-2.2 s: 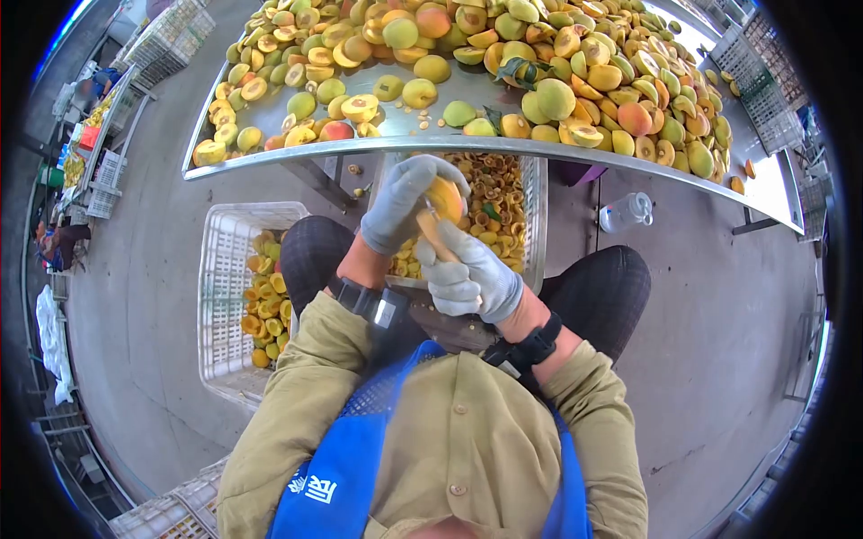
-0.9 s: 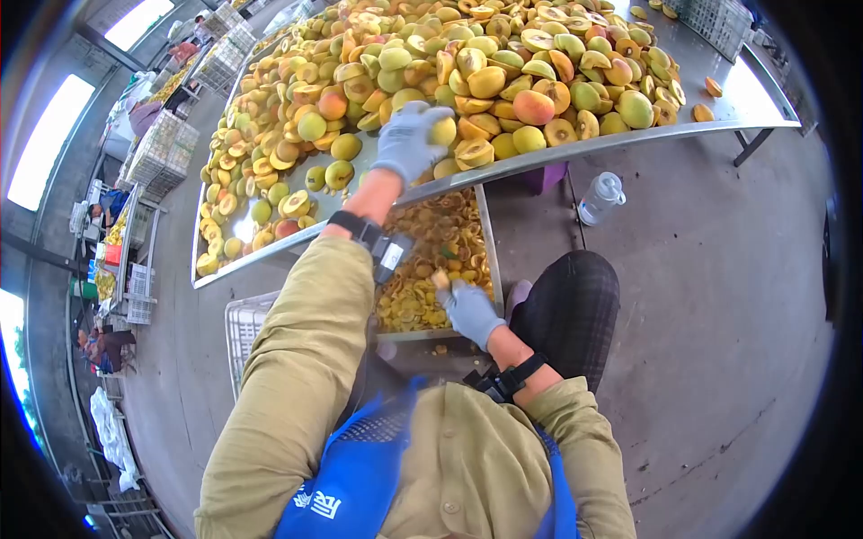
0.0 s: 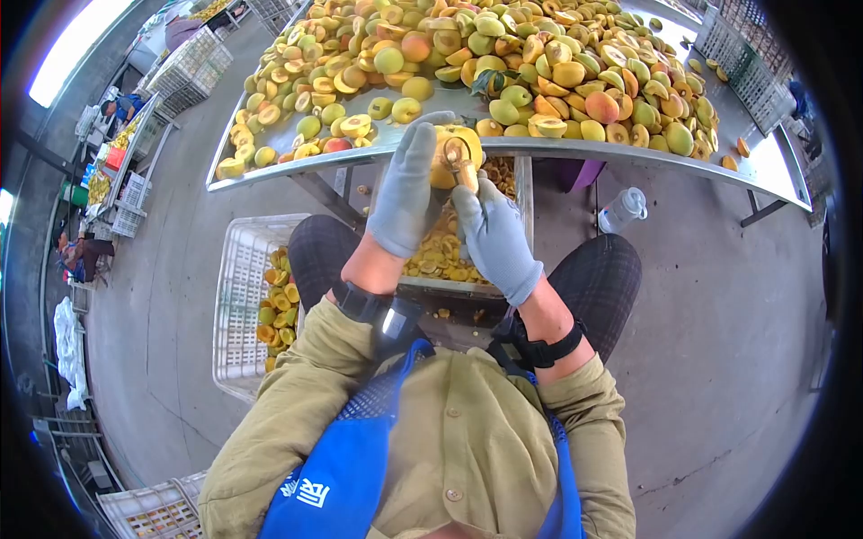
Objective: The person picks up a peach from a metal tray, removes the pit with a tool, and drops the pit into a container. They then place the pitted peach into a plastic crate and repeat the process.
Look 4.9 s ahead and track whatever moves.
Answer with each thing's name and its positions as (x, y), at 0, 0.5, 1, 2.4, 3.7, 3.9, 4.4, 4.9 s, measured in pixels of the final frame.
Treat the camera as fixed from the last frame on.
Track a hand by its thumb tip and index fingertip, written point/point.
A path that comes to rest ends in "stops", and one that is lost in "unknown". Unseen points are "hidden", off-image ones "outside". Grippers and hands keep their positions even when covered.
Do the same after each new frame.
wooden-handled pitting tool: (467, 177) (452, 190) (467, 184) (434, 195) (468, 242) (463, 241) (465, 226) (411, 214)
large yellow-green peach half: (454, 154) (445, 172) (454, 175) (433, 166) hidden hidden hidden hidden
yellow peach half: (417, 89) (417, 89) (417, 89) (417, 89) (417, 89) (417, 89) (420, 94) (406, 143)
left hand: (421, 127)/(449, 122) (432, 142)/(445, 134) (440, 165)/(439, 154) (411, 148)/(423, 145) (252, 204)/(244, 192) (356, 125)/(351, 108) (424, 99)/(427, 79) (397, 147)/(390, 127)
right hand: (456, 194)/(461, 203) (445, 203)/(445, 224) (468, 190)/(465, 213) (437, 190)/(427, 229) (467, 226)/(452, 251) (468, 227)/(452, 252) (470, 212)/(443, 234) (430, 201)/(405, 232)

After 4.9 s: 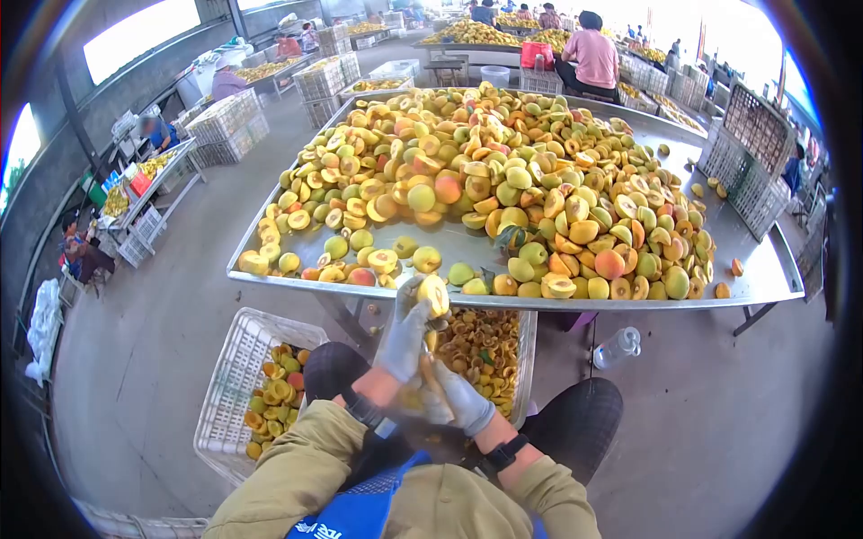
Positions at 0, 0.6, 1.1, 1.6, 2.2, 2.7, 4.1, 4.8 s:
wooden-handled pitting tool: (429, 367) (434, 341) (432, 330) (438, 335) (465, 323) (431, 333) (426, 347) (427, 347)
yellow peach half: (431, 296) (413, 310) (420, 316) (431, 318) (423, 319) (423, 316) (426, 327) (431, 327)
left hand: (424, 301)/(419, 279) (387, 292)/(416, 294) (396, 294)/(419, 294) (413, 298)/(428, 297) (422, 315)/(427, 297) (397, 295)/(418, 293) (416, 303)/(431, 308) (418, 304)/(432, 308)
right hand: (447, 357)/(421, 381) (426, 354)/(432, 364) (422, 344)/(431, 350) (428, 348)/(435, 358) (456, 329)/(453, 343) (421, 344)/(426, 354) (421, 350)/(423, 375) (420, 349)/(418, 375)

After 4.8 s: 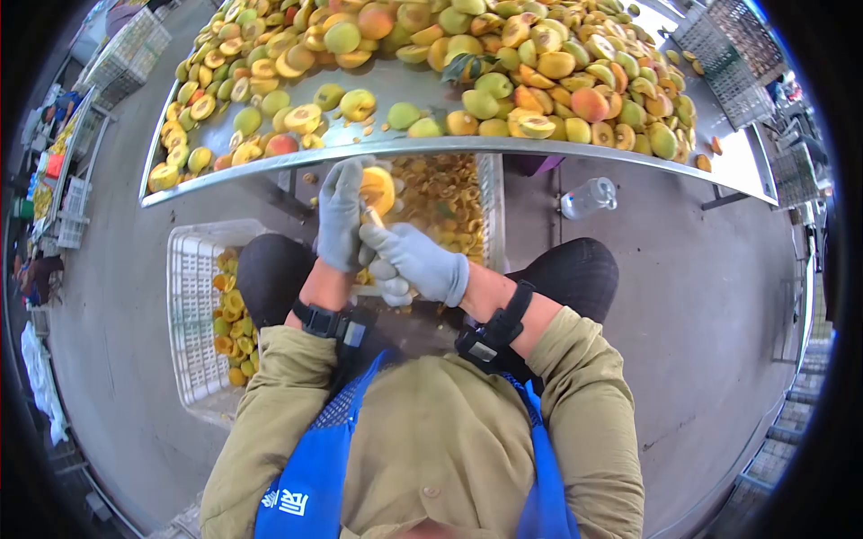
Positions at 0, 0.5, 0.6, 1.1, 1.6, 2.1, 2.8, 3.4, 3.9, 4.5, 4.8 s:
wooden-handled pitting tool: (375, 218) (392, 232) (406, 239) (508, 228) (505, 229) (418, 211) (362, 212) (380, 239) (442, 244) (469, 232) (487, 234)
yellow peach half: (375, 190) (326, 178) (263, 196) hidden hidden hidden hidden hidden hidden hidden hidden
yellow peach half: (531, 125) (531, 125) (531, 125) (531, 125) (535, 119) (359, 191) (354, 187) (371, 202) (357, 185) hidden hidden
left hand: (352, 163)/(372, 165) (298, 162)/(317, 154) (264, 191)/(261, 171) (490, 134)/(486, 122) (540, 126)/(534, 97) (343, 170)/(365, 162) (320, 165)/(354, 169) (350, 169)/(378, 185) (348, 181)/(354, 171) (457, 112)/(429, 100) (495, 101)/(470, 80)
right hand: (365, 223)/(371, 258) (399, 223)/(388, 259) (413, 226)/(402, 265) (507, 224)/(484, 244) (498, 228)/(480, 248) (409, 222)/(404, 243) (350, 225)/(358, 236) (378, 227)/(378, 265) (441, 239)/(434, 268) (467, 232)/(454, 256) (484, 231)/(471, 252)

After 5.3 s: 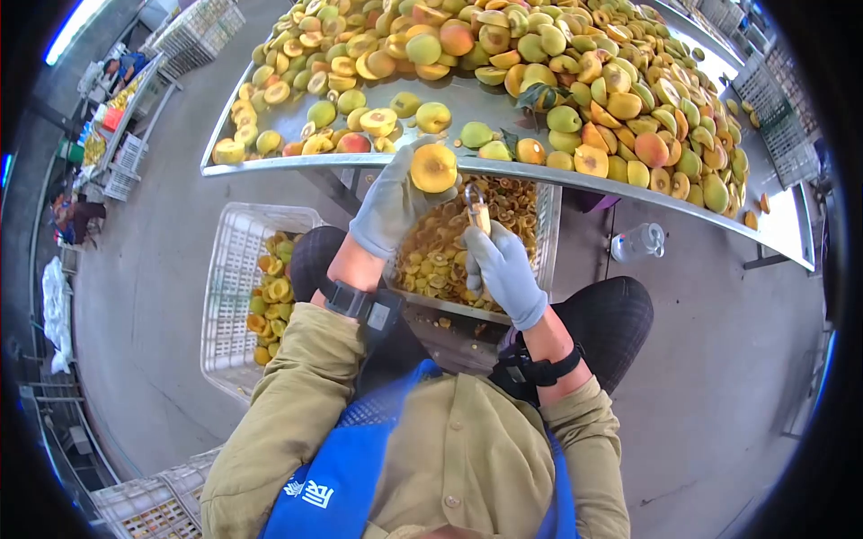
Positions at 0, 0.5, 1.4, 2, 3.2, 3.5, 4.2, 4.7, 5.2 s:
wooden-handled pitting tool: (480, 220) (433, 194) (452, 224) (492, 263) (508, 227) (462, 201) (457, 199) (450, 212) (506, 258)
green-skinned peach half: (433, 168) (422, 176) (453, 189) (390, 183) hidden hidden hidden hidden hidden
green-skinned peach half: (476, 135) (476, 135) (476, 135) (476, 135) (452, 162) (451, 177) (450, 173) (447, 176) (428, 172)
left hand: (411, 151)/(435, 142) (395, 150)/(422, 149) (435, 158)/(461, 174) (373, 169)/(391, 163) (440, 140)/(464, 134) (426, 156)/(455, 151) (428, 156)/(454, 155) (426, 158)/(452, 157) (422, 174)/(426, 161)
right hand: (474, 228)/(466, 244) (424, 203)/(426, 223) (464, 212)/(447, 242) (482, 270)/(486, 286) (511, 229)/(486, 254) (463, 203)/(449, 234) (448, 210)/(450, 224) (461, 202)/(442, 232) (508, 251)/(495, 280)

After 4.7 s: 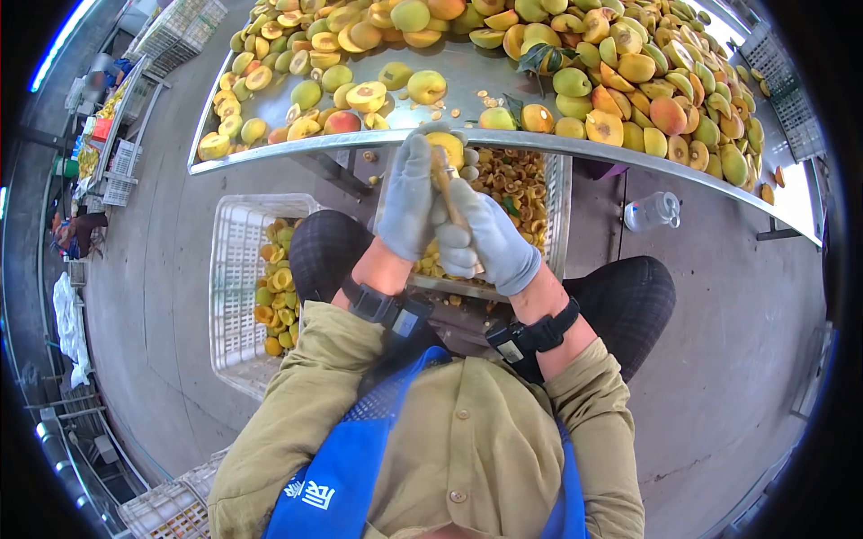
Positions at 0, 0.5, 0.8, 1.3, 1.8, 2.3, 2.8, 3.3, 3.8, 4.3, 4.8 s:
wooden-handled pitting tool: (449, 194) (515, 239) (523, 249) (560, 235) (574, 215) (462, 185) (446, 191) (445, 194) (444, 223) (433, 220) (458, 245)
green-skinned peach half: (444, 152) (424, 151) hidden hidden hidden hidden hidden hidden hidden hidden hidden
green-skinned peach half: (572, 82) (572, 82) (572, 82) (578, 82) (512, 138) (446, 161) (438, 159) (436, 164) (450, 179) (437, 181) (464, 210)
left hand: (417, 134)/(448, 130) (415, 152)/(419, 137) (288, 203)/(262, 176) (585, 102)/(593, 76) (520, 130)/(529, 108) (408, 139)/(437, 129) (402, 141)/(422, 137) (400, 148)/(424, 144) (429, 159)/(449, 165) (412, 156)/(437, 159) (458, 194)/(479, 194)
right hand: (461, 181)/(441, 218) (517, 233)/(504, 264) (522, 244)/(510, 263) (558, 233)/(541, 249) (575, 223)/(547, 230) (448, 201)/(457, 201) (427, 205)/(442, 198) (428, 209)/(445, 213) (438, 221)/(430, 260) (421, 221)/(432, 267) (463, 238)/(457, 285)

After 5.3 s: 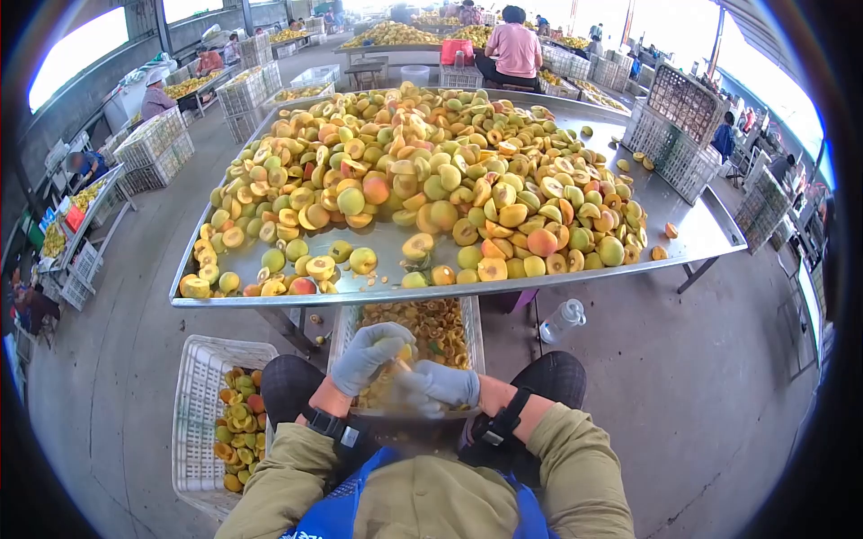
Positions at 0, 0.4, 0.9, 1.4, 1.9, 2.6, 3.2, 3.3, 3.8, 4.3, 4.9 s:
wooden-handled pitting tool: (403, 368) (381, 349) (431, 373) hidden hidden hidden (452, 355) (452, 353) (466, 326) (490, 317) (486, 312)
green-skinned peach half: (403, 353) (386, 329) (244, 337) hidden hidden hidden hidden hidden hidden hidden hidden
large orange peach half: hidden hidden hidden hidden hidden hidden hidden hidden hidden (410, 168) (414, 212)
left hand: (400, 343)/(410, 342) (372, 311)/(383, 311) (237, 329)/(231, 318) (401, 272)/(393, 252) (527, 214)/(523, 187) (492, 194)/(484, 188) (422, 234)/(421, 217) (419, 232)/(420, 216) (456, 293)/(461, 276) (411, 168)/(408, 152) (420, 200)/(420, 199)
right hand: (399, 369)/(403, 395) (387, 349)/(386, 370) (433, 384)/(437, 381) (449, 401)/(449, 401) (445, 384)/(451, 383) (424, 378)/(431, 377) (449, 366)/(457, 362) (450, 358)/(454, 362) (468, 313)/(446, 330) (484, 332)/(477, 332) (483, 324)/(473, 329)

